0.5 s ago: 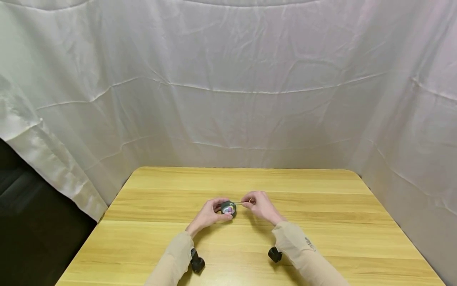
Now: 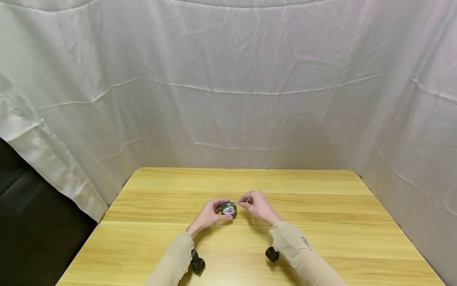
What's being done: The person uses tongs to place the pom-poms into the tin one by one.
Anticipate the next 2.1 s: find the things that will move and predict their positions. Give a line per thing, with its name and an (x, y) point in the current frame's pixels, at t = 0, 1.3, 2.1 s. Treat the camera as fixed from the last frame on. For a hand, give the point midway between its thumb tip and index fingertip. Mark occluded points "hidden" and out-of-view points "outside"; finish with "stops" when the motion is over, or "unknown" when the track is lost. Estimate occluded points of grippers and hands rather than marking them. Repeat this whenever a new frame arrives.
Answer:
small metal tongs: (240, 203) (271, 201) (278, 207)
left hand: (233, 209) (232, 208) (216, 199)
right hand: (241, 203) (274, 203) (283, 210)

